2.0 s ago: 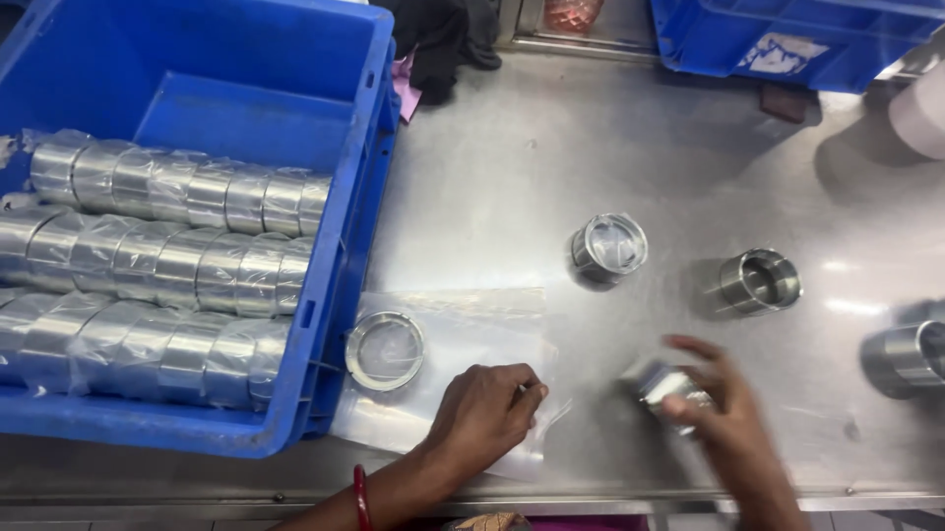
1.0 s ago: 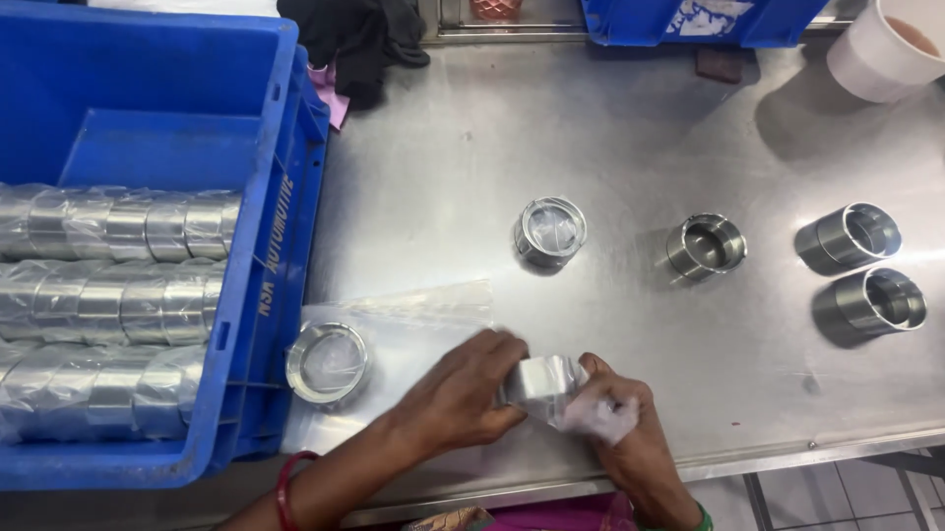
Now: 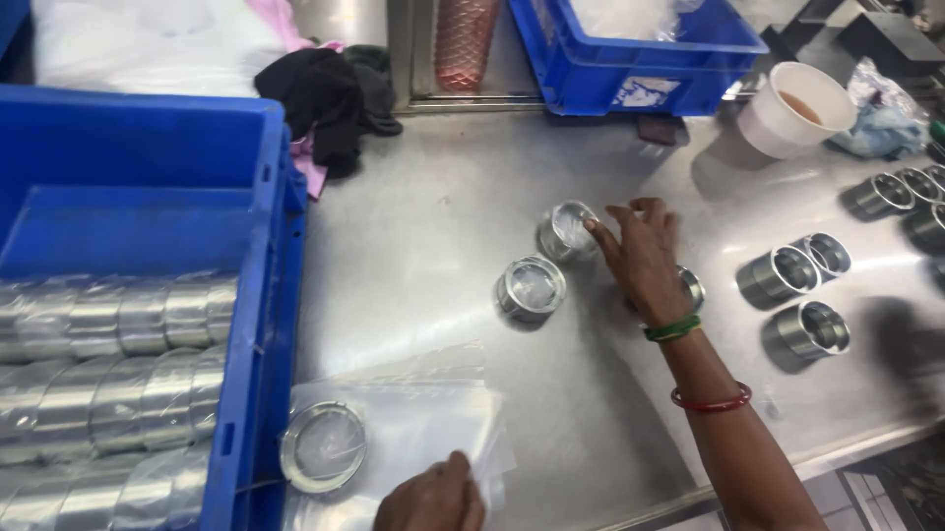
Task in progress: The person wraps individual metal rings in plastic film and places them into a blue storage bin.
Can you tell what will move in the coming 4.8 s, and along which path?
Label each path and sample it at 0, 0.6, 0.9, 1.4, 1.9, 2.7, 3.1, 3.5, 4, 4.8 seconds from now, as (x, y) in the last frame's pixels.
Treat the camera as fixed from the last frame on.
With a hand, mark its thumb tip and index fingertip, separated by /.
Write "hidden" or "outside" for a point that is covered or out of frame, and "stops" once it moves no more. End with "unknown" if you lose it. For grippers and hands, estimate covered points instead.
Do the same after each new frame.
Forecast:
metal ring: (685, 289) (603, 432) (532, 430) (576, 443) (587, 438) (580, 212) stops
metal ring: (778, 276) (778, 276) (778, 276) (778, 276) (778, 276) (712, 301) (584, 406) (478, 420) (516, 437) (632, 397)
left hand: (470, 484)/(462, 471) (469, 450)/(464, 454) (414, 441)/(404, 455) (528, 495)/(520, 431) (587, 492)/(545, 433) (473, 479)/(464, 474) (465, 442)/(448, 453) (462, 429)/(447, 427) (492, 446)/(502, 405) (531, 462)/(514, 430)
right hand: (591, 227)/(616, 209) (549, 459)/(559, 377) (483, 435)/(503, 398) (535, 469)/(527, 447) (557, 472)/(571, 415) (686, 305)/(713, 281) (557, 419)/(595, 343) (483, 409)/(496, 378) (536, 460)/(534, 448) (621, 361)/(635, 343)

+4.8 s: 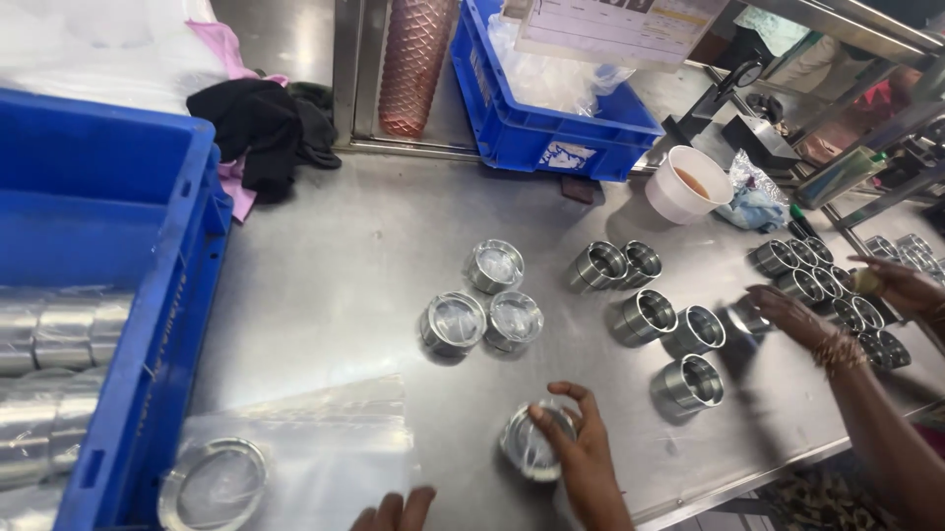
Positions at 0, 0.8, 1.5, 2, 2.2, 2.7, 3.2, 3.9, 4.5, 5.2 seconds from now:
metal ring: (537, 440) (458, 292) stops
metal ring: (598, 267) (585, 270) (417, 499) (331, 472) (355, 478) (431, 495) (489, 468) (486, 314) stops
metal ring: (638, 264) (638, 264) (638, 264) (638, 264) (638, 264) (638, 264) (638, 264) (641, 260) (494, 423) (256, 478)
left hand: (441, 512)/(427, 477) (357, 505)/(345, 490) unknown
right hand: (534, 405)/(550, 388) (563, 272)/(595, 239) (414, 502)/(409, 449) (438, 454)/(445, 452) (449, 467)/(447, 468) outside (492, 460)/(513, 442) (622, 239)/(650, 221) (476, 427)/(512, 364) (396, 506)/(410, 433)

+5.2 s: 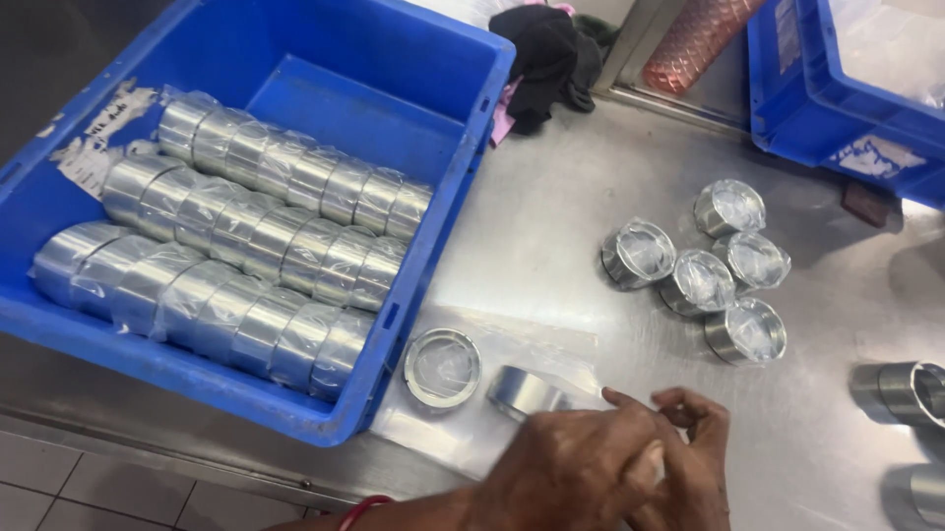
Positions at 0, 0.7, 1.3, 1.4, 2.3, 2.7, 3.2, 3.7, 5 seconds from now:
metal ring: (524, 392) (673, 446) (860, 394) (879, 344) (733, 251) stops
metal ring: (904, 392) (904, 392) (904, 392) (904, 392) (791, 465) (617, 456) (533, 394) (647, 475) (805, 282)
left hand: (648, 448)/(636, 448) (651, 475)/(630, 415) (566, 511)/(570, 475) (556, 497)/(557, 477) (536, 448)/(531, 445) (554, 448)/(538, 449) (614, 440)/(592, 438) (595, 499)/(599, 456) (556, 487)/(547, 442)
right hand: (590, 466)/(617, 407) (636, 506)/(654, 468) (882, 364)/(900, 377) (903, 321)/(908, 333) (736, 464)/(827, 415) (601, 456)/(641, 380) (559, 482)/(597, 394) (619, 517)/(630, 516) (791, 249)/(796, 258)

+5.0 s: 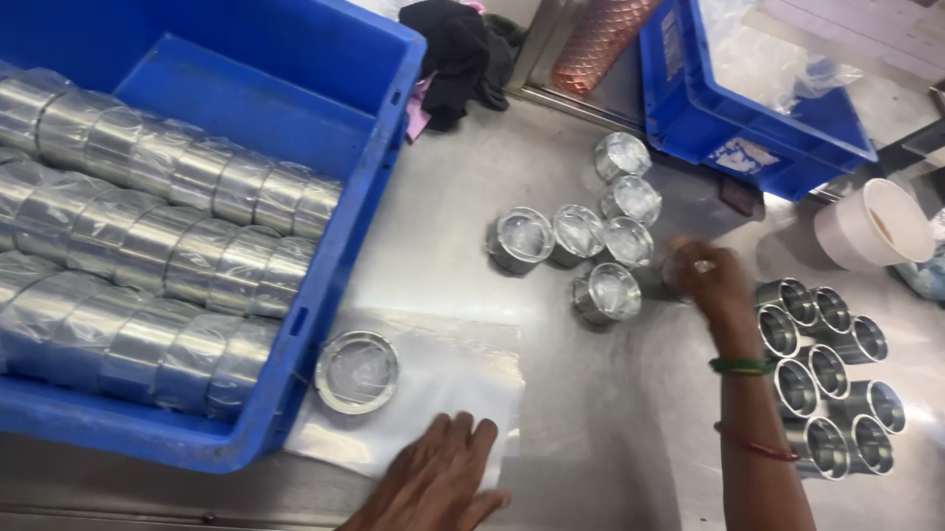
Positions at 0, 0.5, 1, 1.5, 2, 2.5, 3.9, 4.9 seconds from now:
metal ring: (772, 330) (738, 363) (612, 435) (543, 463) (462, 405) (523, 426) (527, 304) (527, 304)
metal ring: (787, 302) (769, 338) (672, 382) (672, 382) (672, 382) (672, 382) (641, 393) (433, 415)
left hand: (489, 482)/(477, 440) (480, 445)/(469, 444) (501, 475)/(497, 453) (480, 464)/(457, 461) (505, 438)/(486, 440) (487, 459)/(505, 388) (481, 461)/(479, 458) (575, 436)/(555, 435)
right hand: (678, 240)/(683, 247) (685, 366)/(766, 342) (558, 447)/(593, 388) (533, 488)/(541, 393) (502, 475)/(531, 401) (552, 450)/(558, 456) (605, 408)/(637, 358) (509, 483)/(536, 408)

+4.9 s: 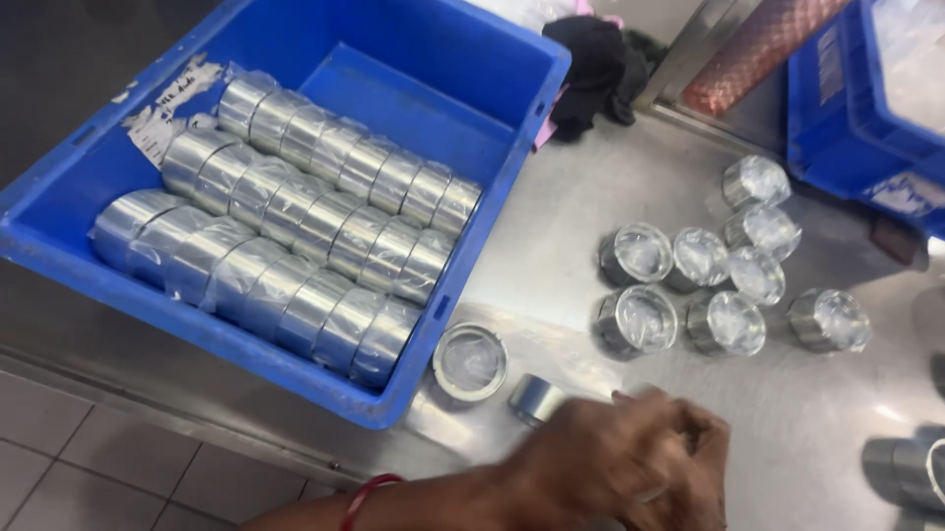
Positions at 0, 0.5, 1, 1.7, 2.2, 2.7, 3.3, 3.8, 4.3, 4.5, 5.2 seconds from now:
metal ring: (537, 400) (648, 460) (679, 525) (682, 411) (696, 378) stops
metal ring: (908, 472) (908, 472) (908, 472) (908, 472) (831, 382) (781, 464) (734, 476) (785, 421) (739, 472) (659, 447) (720, 509)
left hand: (671, 457)/(649, 451) (610, 483)/(610, 445) outside/(639, 502) outside/(600, 449) (564, 422)/(556, 414) (572, 400)/(558, 402) (576, 391)/(563, 387) (578, 372)/(566, 372) (586, 391)/(571, 396) (584, 382)/(571, 382) (677, 523)/(681, 437)
right hand: (594, 487)/(629, 422) (648, 500)/(648, 502) (710, 496)/(743, 470) (703, 370)/(700, 380) (767, 358)/(865, 353) (665, 455)/(721, 399) (629, 475)/(675, 426) (699, 421)/(772, 397) (695, 456)/(711, 412) (620, 423)/(629, 383) (630, 474)/(645, 429)

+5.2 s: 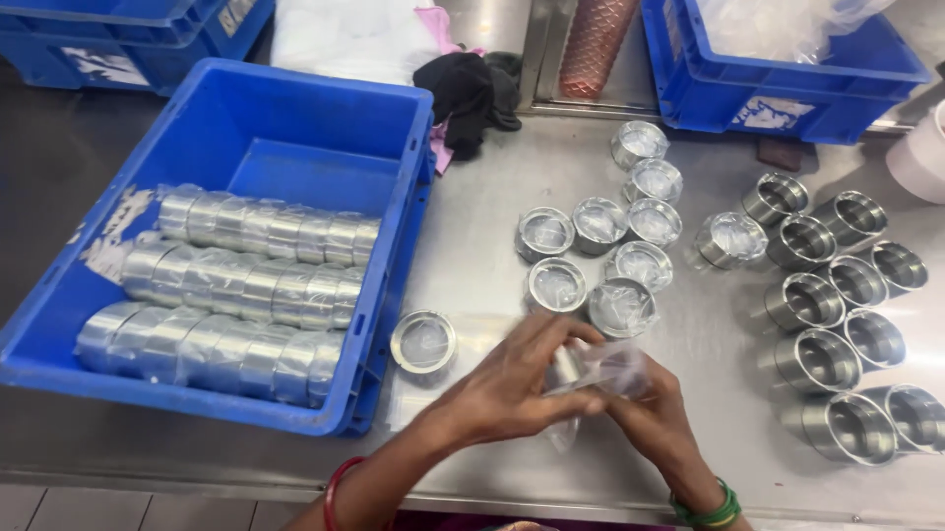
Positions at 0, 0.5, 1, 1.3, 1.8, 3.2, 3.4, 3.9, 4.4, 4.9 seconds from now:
metal ring: (573, 366) (626, 382) (686, 274) (650, 249) stops
metal ring: (803, 301) (803, 301) (803, 301) (803, 301) (699, 332) (617, 367) (655, 408) (691, 299) (701, 288) (701, 288)
metal ring: (815, 360) (815, 360) (815, 360) (815, 360) (815, 360) (815, 360) (815, 360) (815, 360) (624, 398) (518, 349)
left hand: (601, 408)/(591, 342) (635, 417)/(602, 371) (544, 428)/(544, 386) (520, 384)/(517, 390) (526, 393)/(518, 369) (610, 395)/(597, 353) (647, 442)/(626, 408) (542, 425)/(541, 394) (530, 396)/(515, 395) (509, 351)/(495, 352)
right hand: (588, 395)/(595, 356) (600, 424)/(635, 378) (706, 262)/(699, 273) (672, 234)/(685, 230) (658, 356)/(700, 301) (620, 412)/(623, 395) (634, 437)/(670, 394) (710, 277)/(715, 278) (589, 418)/(631, 364) (554, 343)/(561, 330)

